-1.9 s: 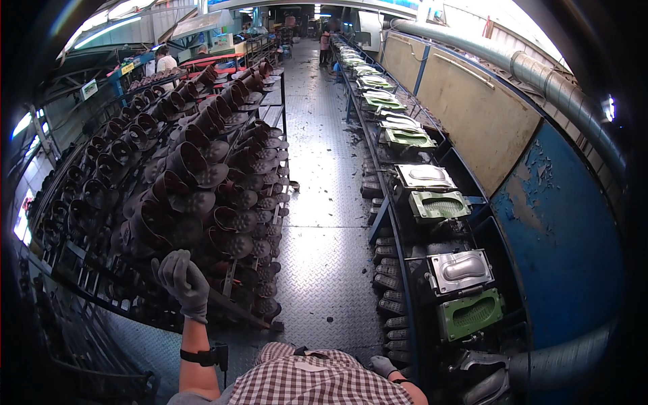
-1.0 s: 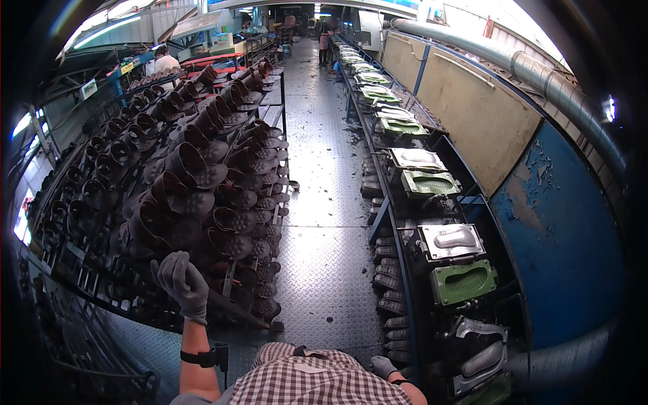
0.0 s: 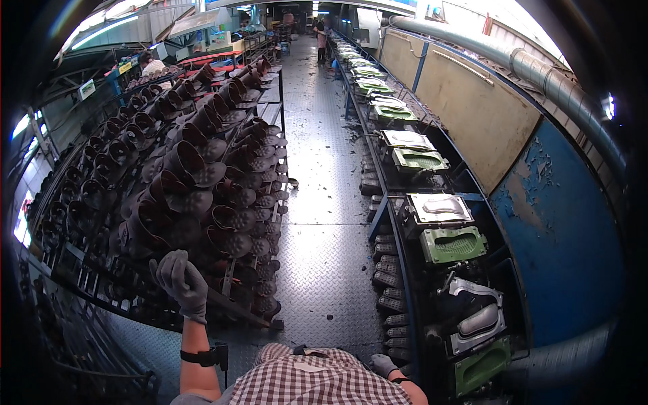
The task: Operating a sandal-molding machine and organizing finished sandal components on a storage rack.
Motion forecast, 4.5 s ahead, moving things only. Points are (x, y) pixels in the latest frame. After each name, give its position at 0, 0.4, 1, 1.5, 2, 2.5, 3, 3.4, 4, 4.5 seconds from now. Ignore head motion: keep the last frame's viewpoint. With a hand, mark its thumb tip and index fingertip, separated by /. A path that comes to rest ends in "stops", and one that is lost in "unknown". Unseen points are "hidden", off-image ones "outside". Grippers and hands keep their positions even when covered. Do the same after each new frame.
left hand: (182, 262)/(182, 253) (181, 260)/(181, 251) (179, 257)/(179, 249) (179, 257)/(180, 248) (180, 254)/(178, 244) (177, 251)/(176, 241) stops

